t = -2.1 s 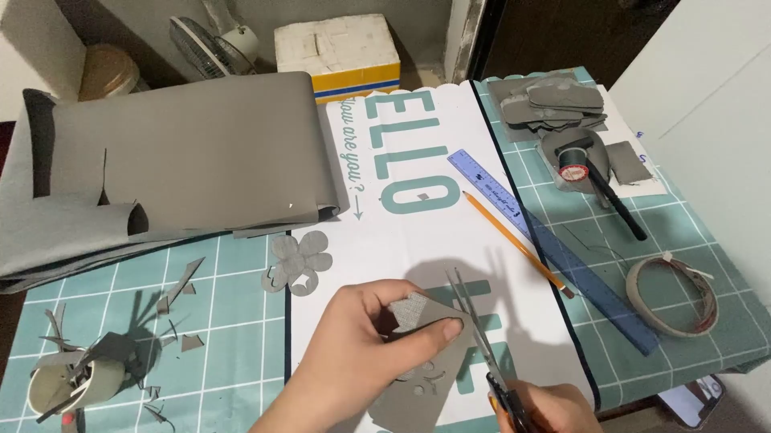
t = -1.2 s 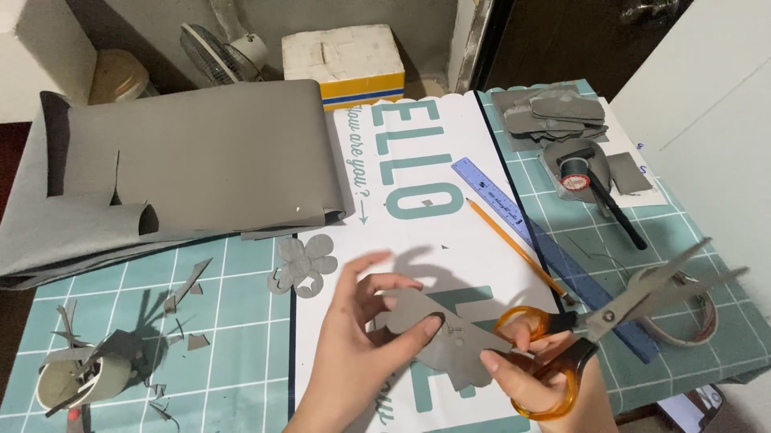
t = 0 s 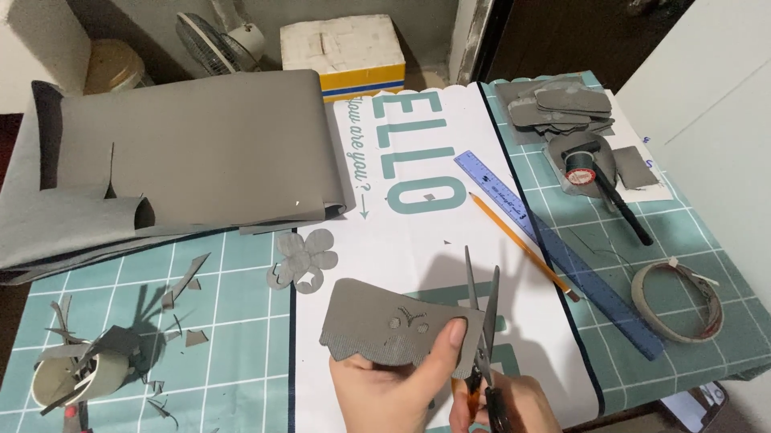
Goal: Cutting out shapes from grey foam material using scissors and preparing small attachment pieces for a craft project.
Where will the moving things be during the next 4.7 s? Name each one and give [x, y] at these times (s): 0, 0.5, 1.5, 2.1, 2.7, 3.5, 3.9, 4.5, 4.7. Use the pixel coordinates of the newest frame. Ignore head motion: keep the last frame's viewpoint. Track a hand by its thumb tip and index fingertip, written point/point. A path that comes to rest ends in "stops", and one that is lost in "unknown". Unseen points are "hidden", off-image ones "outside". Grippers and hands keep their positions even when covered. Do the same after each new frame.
orange-handled scissors: [482, 361] [476, 357] [480, 349] [499, 284] [539, 303] stops
grey foam cat-face cutout: [398, 327] [391, 327] [373, 266] [386, 227] [509, 248] [577, 212] [546, 220] [476, 274] [485, 283]
left hand: [462, 325]/[444, 322] [454, 323]/[440, 324] [417, 299]/[407, 296] [365, 265]/[366, 255] [427, 280]/[444, 257] [472, 328]/[474, 279] [277, 397]/[265, 342] [405, 351]/[406, 315] [444, 369]/[430, 302]
right hand: [451, 396]/[466, 416] [453, 404]/[465, 426] [470, 399]/[480, 406] [498, 331]/[540, 298] [546, 263]/[544, 264] [596, 239]/[599, 243] [567, 250]/[572, 249] [529, 295]/[527, 293] [538, 302]/[531, 305]

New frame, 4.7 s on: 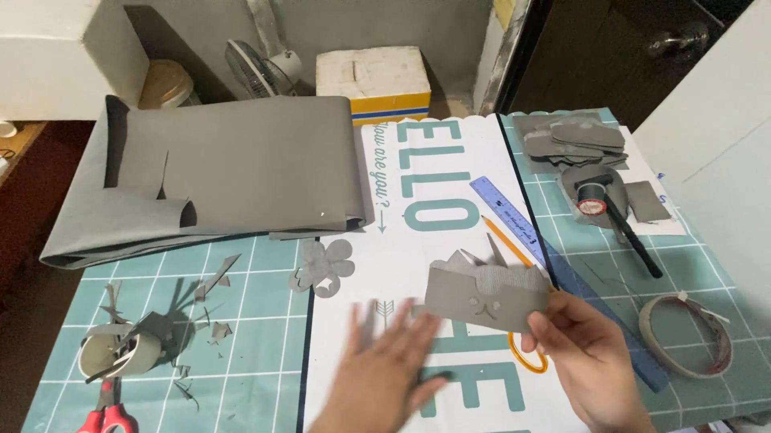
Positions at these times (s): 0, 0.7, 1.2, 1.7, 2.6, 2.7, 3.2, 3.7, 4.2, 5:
orange-handled scissors: [523, 337] [523, 337] [523, 337] [523, 337] [523, 337] [523, 337] [529, 297] [520, 299] [527, 317] [473, 371]
grey foam cat-face cutout: [487, 295] [439, 327] [423, 297] stops
grey foam flower cutout: [323, 266] [323, 266] [323, 266] [323, 266] [323, 266] [323, 266] [328, 264] [355, 263] [323, 259] [382, 315]
left hand: [447, 378]/[437, 313] [386, 351]/[371, 287] [432, 366]/[427, 322] [411, 377]/[424, 338] [200, 344]/[201, 343] [255, 303]/[263, 288] [336, 280]/[308, 254] [344, 274]/[335, 240] [333, 263]/[328, 264] [388, 329]/[378, 296]
right hand: [539, 319]/[533, 323] [491, 336]/[496, 346] [467, 372]/[473, 326] [456, 408]/[471, 344] [288, 383]/[271, 366] [354, 346]/[359, 345] [532, 356]/[562, 319] [528, 341]/[573, 334] [544, 356]/[575, 352] [489, 384]/[476, 406]

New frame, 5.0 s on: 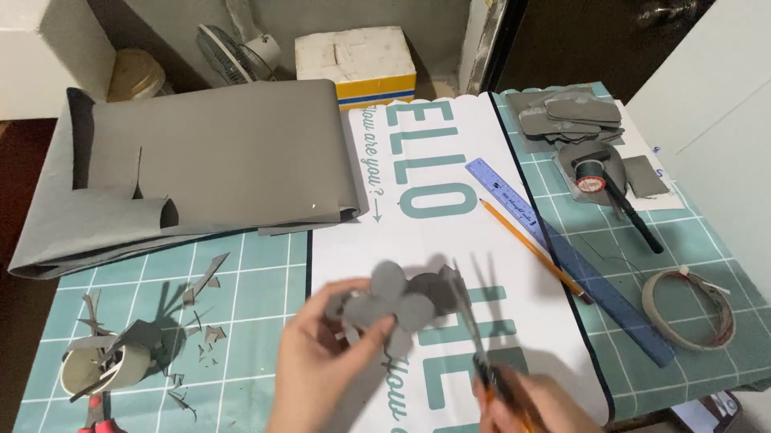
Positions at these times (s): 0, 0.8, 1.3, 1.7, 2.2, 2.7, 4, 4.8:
orange-handled scissors: [484, 363] [600, 353] [493, 399] [487, 395] [480, 392] [479, 396] [492, 403] [490, 403]
grey foam flower cutout: [383, 309] [443, 338] [406, 316] [418, 323] [407, 321] stops
left hand: [391, 324]/[378, 289] [454, 376]/[438, 336] [431, 341]/[431, 332] [451, 353]/[448, 335] [440, 348]/[421, 366] [437, 346]/[417, 366] [445, 355]/[437, 355] [443, 355]/[428, 364]
right hand: [495, 371]/[484, 393] [495, 372]/[527, 366] outside/[479, 408] outside/[482, 418] outside/[476, 424] outside/[480, 425] outside outside

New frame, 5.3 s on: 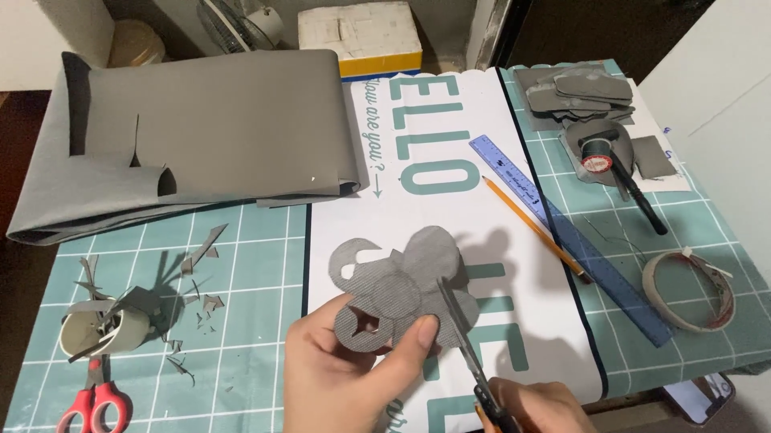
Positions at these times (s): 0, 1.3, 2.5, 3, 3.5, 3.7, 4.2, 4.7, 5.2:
orange-handled scissors: [482, 382] [605, 324] [573, 344] [510, 396] [511, 391] [512, 390] [512, 390] [508, 385] [504, 383]
grey foam flower cutout: [399, 295] [442, 385] [444, 301] [441, 292] [439, 295] [438, 294] [434, 294] stops
left hand: [432, 325]/[413, 332] [462, 370]/[459, 364] [470, 335]/[459, 345] [471, 328]/[456, 348] [476, 327]/[464, 340] [473, 326]/[466, 330] [470, 328]/[457, 343] [465, 328]/[453, 342] [463, 325]/[451, 342]
right hand: [476, 398]/[506, 428] [505, 345]/[503, 339] [560, 363]/[530, 383] [502, 417]/[516, 425] [499, 416]/[533, 430] [500, 415]/[531, 430] [502, 417]/[528, 431] [498, 430]/outside [491, 422]/[511, 427]

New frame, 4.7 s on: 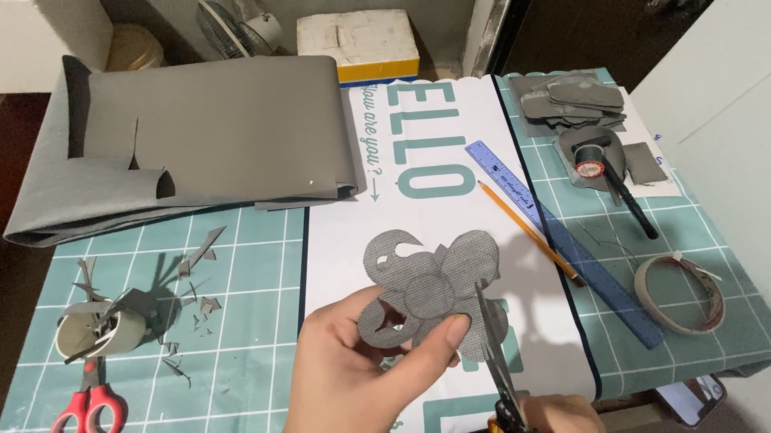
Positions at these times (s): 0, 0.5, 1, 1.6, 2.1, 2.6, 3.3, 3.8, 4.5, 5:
grey foam flower cutout: [429, 295] [427, 293] [412, 290] [425, 299] [421, 298] [417, 297] [424, 302] [424, 303] [416, 300] [412, 303]
left hand: [462, 326]/[450, 341] [459, 323]/[448, 341] [448, 321]/[441, 329] [460, 331]/[451, 336] [457, 328]/[442, 350] [453, 326]/[438, 344] [458, 337]/[445, 351] [458, 337]/[439, 356] [454, 333]/[433, 356] [450, 330]/[442, 316]
right hand: [494, 431]/outside [487, 425]/[508, 430] outside [499, 425]/outside [501, 426]/outside [497, 430]/outside outside [510, 427]/outside [514, 432]/outside [509, 424]/outside

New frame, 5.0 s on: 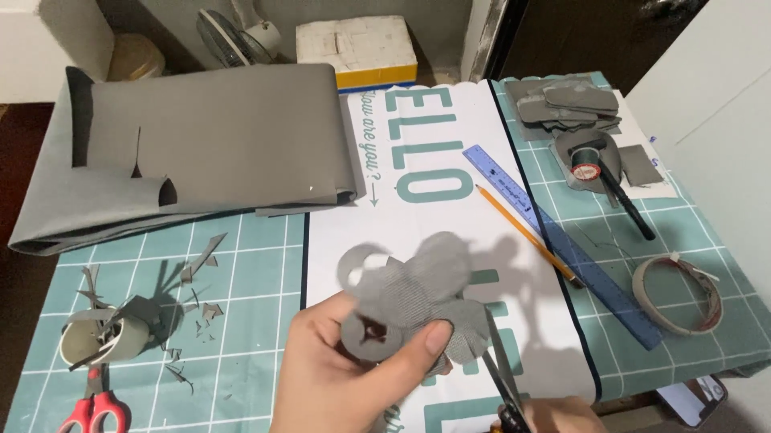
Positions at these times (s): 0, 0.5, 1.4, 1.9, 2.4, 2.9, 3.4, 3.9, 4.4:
orange-handled scissors: [507, 397] [498, 399] [482, 401] [473, 394] [499, 362] [547, 302] [528, 311] [546, 340] [545, 303]
grey foam flower cutout: [411, 304] [427, 322] [448, 350] [434, 338] [408, 326] [443, 358] [451, 380] [399, 361] [273, 316]
left hand: [448, 331]/[440, 317] [469, 348]/[463, 312] [470, 350]/[467, 344] [450, 334]/[449, 333] [420, 326]/[421, 310] [452, 358]/[458, 340] [460, 377]/[472, 350] [418, 348]/[421, 350] [271, 293]/[247, 268]

